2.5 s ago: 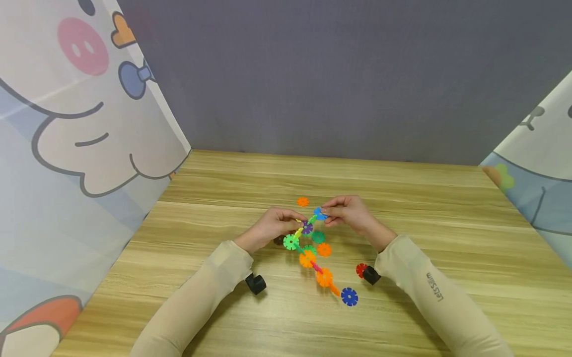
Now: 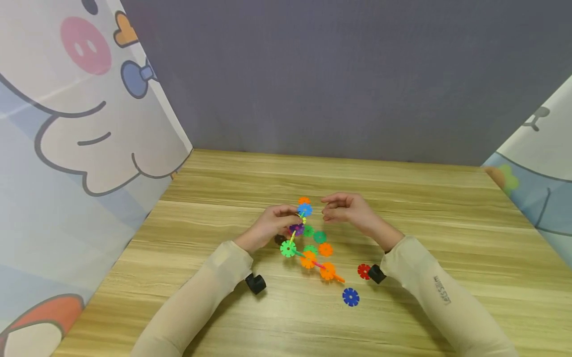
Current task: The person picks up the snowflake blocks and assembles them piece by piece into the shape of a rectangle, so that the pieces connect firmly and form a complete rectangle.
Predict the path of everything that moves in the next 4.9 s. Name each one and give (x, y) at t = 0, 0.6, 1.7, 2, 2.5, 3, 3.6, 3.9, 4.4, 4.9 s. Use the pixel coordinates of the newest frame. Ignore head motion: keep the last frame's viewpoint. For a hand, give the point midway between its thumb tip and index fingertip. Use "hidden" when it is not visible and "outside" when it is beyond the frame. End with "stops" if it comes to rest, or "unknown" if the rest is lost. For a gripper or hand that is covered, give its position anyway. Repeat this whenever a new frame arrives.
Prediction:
multicolored snowflake block assembly: (298, 252) (294, 251) (294, 252) (294, 253) (298, 252) (300, 254) (304, 256) (306, 258) stops
dark blue snowflake block: (350, 297) (350, 297) (348, 279) (351, 273) (339, 239) (329, 219) (321, 217) stops
right hand: (324, 209) (343, 243) (349, 290) (352, 281) (345, 244) (333, 225) (325, 223) (325, 223) (324, 230) (326, 230)

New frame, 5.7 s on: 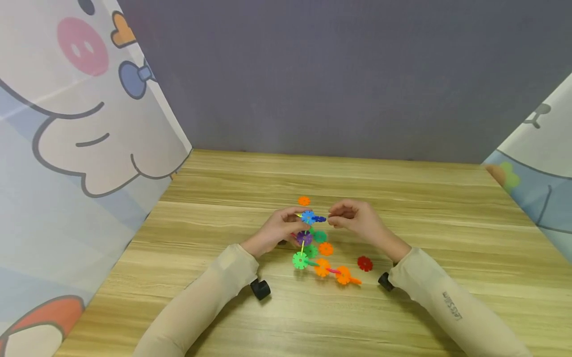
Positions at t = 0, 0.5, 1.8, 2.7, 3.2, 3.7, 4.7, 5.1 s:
red snowflake block: (365, 264) (365, 264) (365, 264) (360, 241) (344, 224) (331, 217) stops
right hand: (330, 220) (345, 230) (369, 274) (361, 249) (343, 228) (331, 220) (326, 220) (327, 221)

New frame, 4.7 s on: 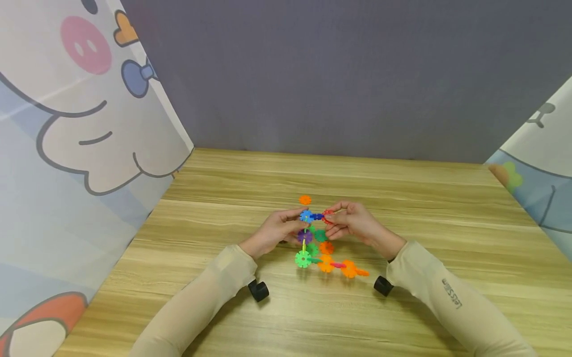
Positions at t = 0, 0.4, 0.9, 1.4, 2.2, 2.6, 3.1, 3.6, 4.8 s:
multicolored snowflake block assembly: (312, 258) (315, 257) (312, 257) (306, 256) (296, 259) (291, 260) (291, 261) (293, 261) (298, 258)
light blue snowflake block: (307, 216) (308, 216) (307, 216) (301, 215) (292, 218) (287, 220) (287, 221) (289, 220) (293, 217)
dark blue snowflake block: (317, 216) (319, 218) (318, 218) (311, 217) (302, 219) (297, 221) (297, 221) (299, 222) (303, 218)
red snowflake block: (329, 216) (329, 218) (327, 218) (322, 218) (312, 220) (307, 222) (308, 222) (310, 223) (315, 219)
orange snowflake block: (327, 248) (327, 248) (327, 248) (327, 248) (327, 248) (326, 247) (327, 248) (331, 249) (334, 226)
left hand: (307, 218) (309, 218) (308, 217) (302, 217) (293, 221) (288, 223) (288, 224) (290, 223) (295, 222)
right hand: (327, 219) (327, 220) (327, 220) (330, 222) (329, 240) (330, 248) (330, 254) (335, 255) (340, 228)

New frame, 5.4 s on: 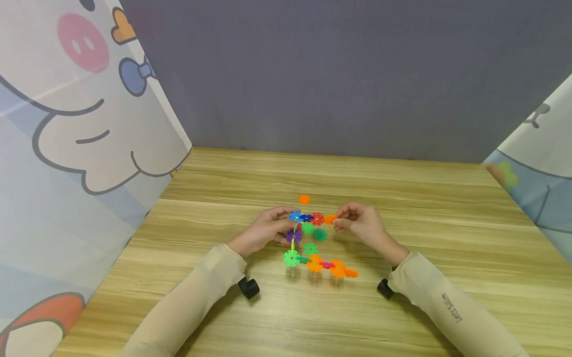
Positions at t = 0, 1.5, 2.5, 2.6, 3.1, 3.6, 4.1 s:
multicolored snowflake block assembly: (300, 257) (308, 253) (311, 260) stops
left hand: (298, 221) (303, 216) (314, 216) (314, 218) stops

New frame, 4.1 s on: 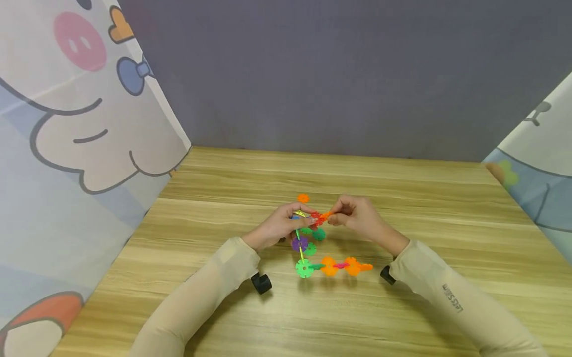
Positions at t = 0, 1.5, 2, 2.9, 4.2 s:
multicolored snowflake block assembly: (311, 262) (305, 272) stops
light blue snowflake block: (295, 216) (285, 235) stops
red snowflake block: (316, 218) (305, 225) stops
orange snowflake block: (325, 216) (315, 220) stops
teal green snowflake block: (319, 234) (319, 234) (317, 234) (322, 235) (334, 218)
left hand: (315, 220) (302, 223) stops
right hand: (333, 221) (326, 224) (320, 235) (325, 238) (337, 217)

